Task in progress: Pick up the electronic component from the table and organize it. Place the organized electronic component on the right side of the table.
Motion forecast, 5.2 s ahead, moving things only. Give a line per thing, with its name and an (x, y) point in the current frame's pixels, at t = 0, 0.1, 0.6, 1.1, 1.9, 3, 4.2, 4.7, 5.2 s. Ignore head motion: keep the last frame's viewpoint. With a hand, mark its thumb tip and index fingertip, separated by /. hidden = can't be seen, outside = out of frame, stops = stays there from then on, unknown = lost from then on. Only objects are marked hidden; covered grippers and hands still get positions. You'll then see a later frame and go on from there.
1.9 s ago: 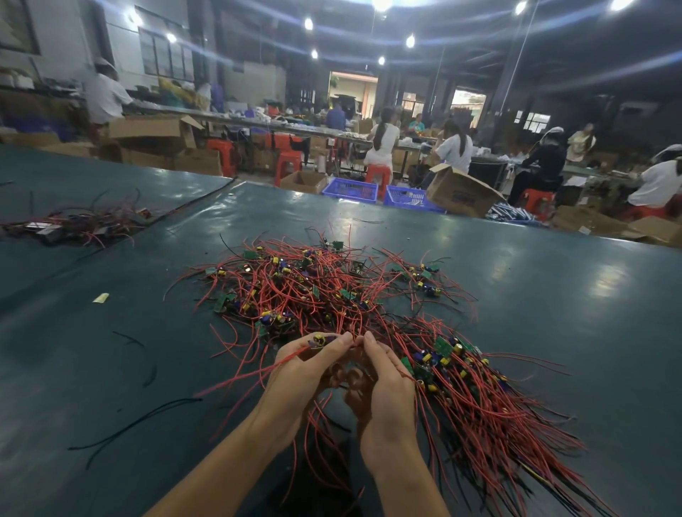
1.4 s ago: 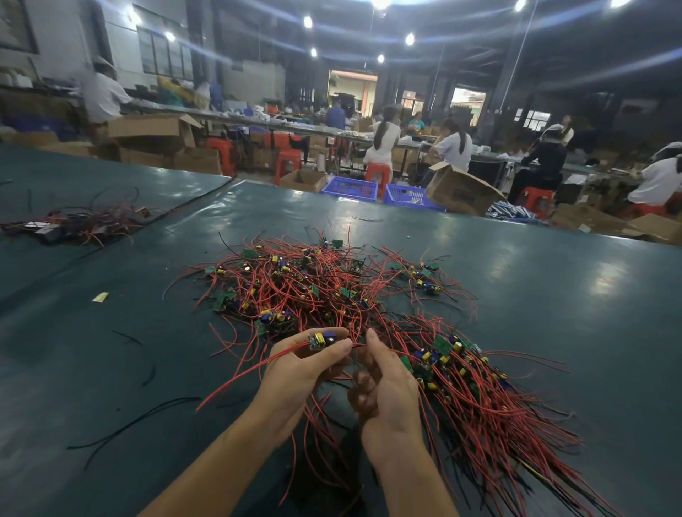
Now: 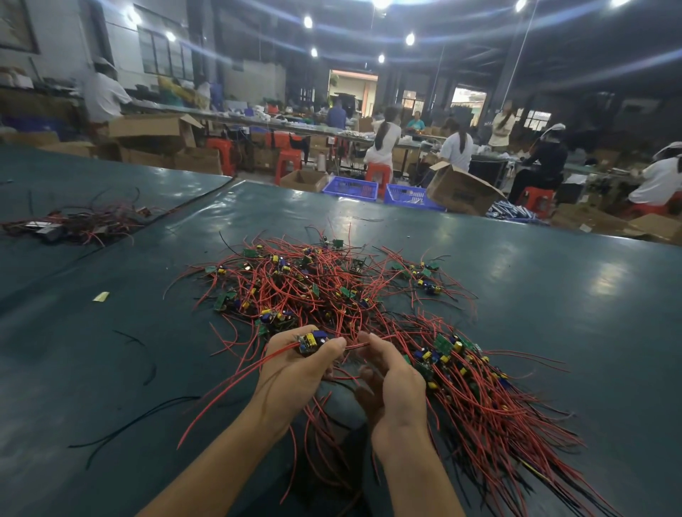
small circuit board with red and black wires: (312, 341) (317, 343) (319, 345) (316, 343) (320, 340) (421, 319) hidden hidden hidden
small circuit board with red and black wires: (267, 317) (267, 317) (267, 317) (267, 317) (267, 317) (267, 317) (262, 321) (286, 302) (346, 332)
left hand: (347, 336)/(345, 358) (353, 340)/(344, 362) (351, 342)/(347, 363) (348, 342)/(347, 360) (318, 349)/(322, 343) (338, 352)/(346, 333) (267, 339)/(267, 329) (275, 323)/(287, 318) (327, 345)/(334, 346)
right hand: (363, 335)/(352, 334) (376, 333)/(369, 332) (402, 336)/(402, 319) (406, 329)/(402, 321) (316, 343)/(326, 343) (418, 318)/(427, 310) (322, 361)/(325, 345) (325, 349)/(322, 347) (355, 327)/(336, 340)

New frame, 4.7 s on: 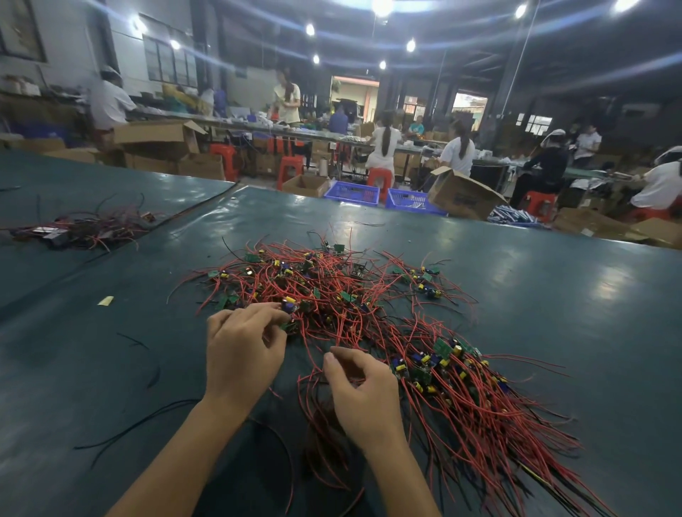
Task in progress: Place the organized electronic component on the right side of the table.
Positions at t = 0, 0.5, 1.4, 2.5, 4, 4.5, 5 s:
small circuit board with red and black wires: (288, 306) (346, 336) (355, 354) (328, 341) (308, 350) (305, 343) (308, 312)
small circuit board with red and black wires: hidden hidden (328, 359) (331, 375) stops
left hand: (276, 327)/(289, 321) (327, 348)/(335, 349) (335, 369)/(325, 349) (348, 343)/(352, 334) (337, 342)/(338, 370) (331, 334)/(335, 356) (313, 314)/(327, 311)
right hand: (326, 353)/(323, 350) (355, 331)/(337, 343) (360, 329)/(358, 357) (345, 342)/(337, 342) (398, 335)/(386, 330) (405, 338)/(403, 326) (404, 333)/(402, 325)

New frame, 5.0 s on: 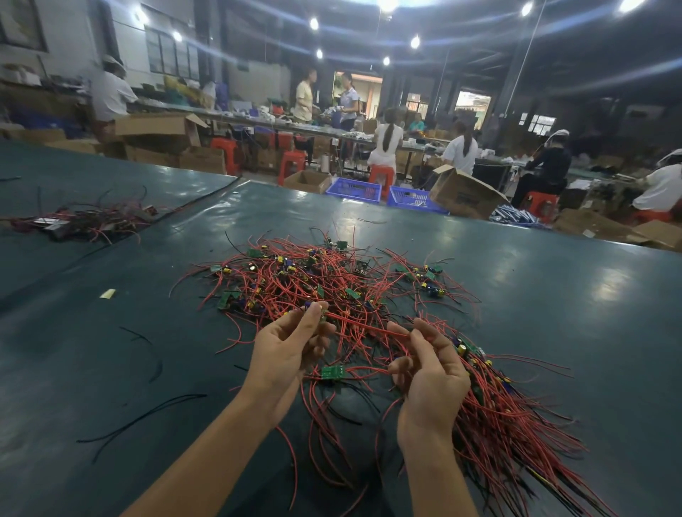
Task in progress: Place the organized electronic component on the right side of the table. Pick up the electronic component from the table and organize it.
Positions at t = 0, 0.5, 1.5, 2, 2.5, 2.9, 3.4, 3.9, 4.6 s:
small circuit board with red and black wires: (314, 309) (326, 330) (336, 339) (320, 358) (316, 356) (313, 353) (317, 356) (306, 346) (305, 346)
left hand: (319, 311)/(333, 308) (324, 310)/(327, 359) (326, 320)/(357, 365) (349, 337)/(352, 381) (348, 339)/(351, 365) (350, 343)/(354, 372) (350, 348)/(355, 380) (341, 336)/(348, 368) (342, 333)/(346, 359)
right hand: (410, 332)/(408, 324) (362, 327)/(334, 351) (361, 332)/(356, 334) (358, 342)/(362, 343) (363, 335)/(363, 333) (358, 338)/(354, 333) (362, 341)/(349, 336) (400, 339)/(398, 327) (404, 335)/(412, 320)

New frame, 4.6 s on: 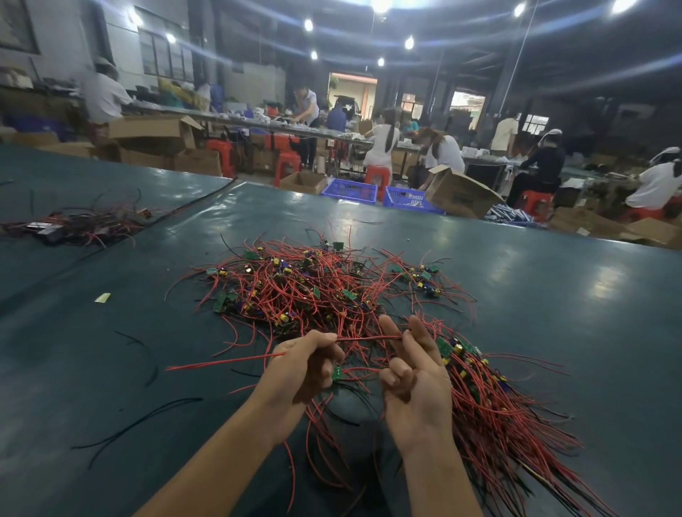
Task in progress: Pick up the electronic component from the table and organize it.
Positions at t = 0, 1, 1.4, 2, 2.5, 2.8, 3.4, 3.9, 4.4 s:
small circuit board with red and black wires: (300, 348) (345, 337) (350, 329) (418, 320) (467, 323) (453, 337) hidden hidden hidden
small circuit board with red and black wires: (338, 374) (338, 374) (338, 374) (338, 374) (338, 374) (338, 374) (329, 369) (351, 341) (359, 334)
left hand: (337, 334)/(342, 360) (346, 334)/(350, 334) (348, 335)/(355, 329) (338, 333)/(355, 340) (326, 327)/(345, 338) (329, 334)/(342, 346) (333, 367)/(339, 341) (338, 355)/(352, 316) (369, 345)/(369, 394)
right hand: (400, 335)/(407, 320) (359, 330)/(348, 349) (350, 330)/(339, 340) (422, 320)/(422, 325) (484, 319)/(471, 317) (438, 314)/(452, 308) (347, 338)/(342, 349) (358, 329)/(345, 327) (369, 333)/(363, 329)

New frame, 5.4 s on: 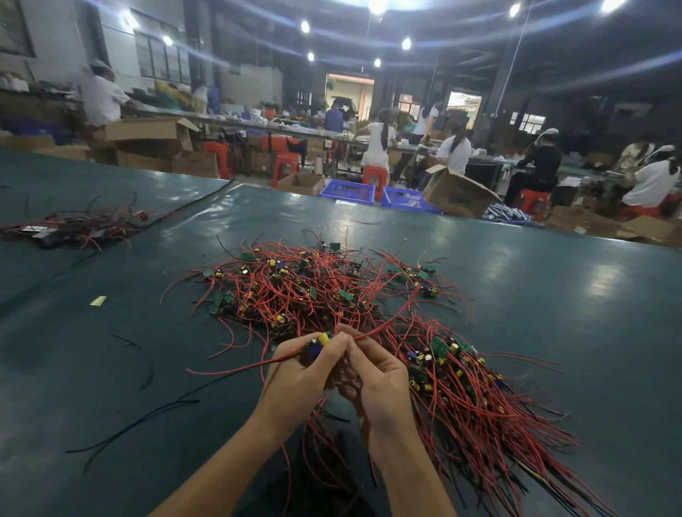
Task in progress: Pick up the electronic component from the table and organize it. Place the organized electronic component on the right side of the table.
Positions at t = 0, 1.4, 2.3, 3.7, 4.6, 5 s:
small circuit board with red and black wires: (318, 345) (315, 354) (294, 328) hidden (351, 332) (343, 340)
left hand: (351, 333)/(336, 366) (346, 353)/(332, 379) (318, 317)/(332, 339) (347, 416)/(357, 405) (353, 366)/(356, 367) (346, 336)/(355, 370)
right hand: (341, 340)/(331, 329) (384, 331)/(373, 322) (357, 329)/(347, 337) (305, 368)/(307, 373) (365, 323)/(347, 333) (353, 335)/(350, 354)

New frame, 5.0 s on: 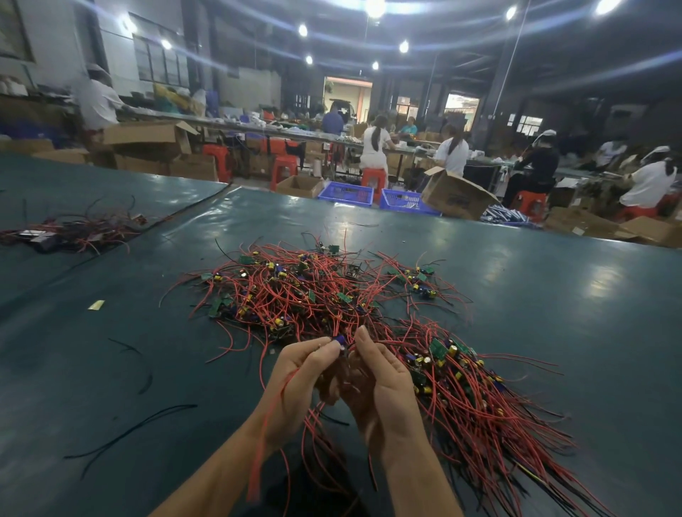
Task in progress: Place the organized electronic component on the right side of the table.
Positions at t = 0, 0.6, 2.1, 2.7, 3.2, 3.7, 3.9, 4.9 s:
small circuit board with red and black wires: (340, 342) (335, 357) (333, 344) (375, 319) (415, 363) hidden hidden hidden
small circuit board with red and black wires: (279, 322) (279, 322) (279, 322) (279, 322) (276, 323) (279, 336) (282, 356) (334, 363)
left hand: (344, 338)/(352, 373) (346, 343)/(352, 375) (335, 358)/(336, 365) (364, 366)/(366, 355) (304, 349)/(299, 321) (296, 346)/(283, 318) (303, 351)/(291, 331) (338, 331)/(324, 362)
right hand: (351, 338)/(347, 357) (348, 336)/(340, 351) (332, 344)/(331, 352) (374, 329)/(379, 311) (396, 347)/(412, 329) (333, 359)/(339, 339) (333, 360)/(339, 341) (346, 341)/(333, 346)

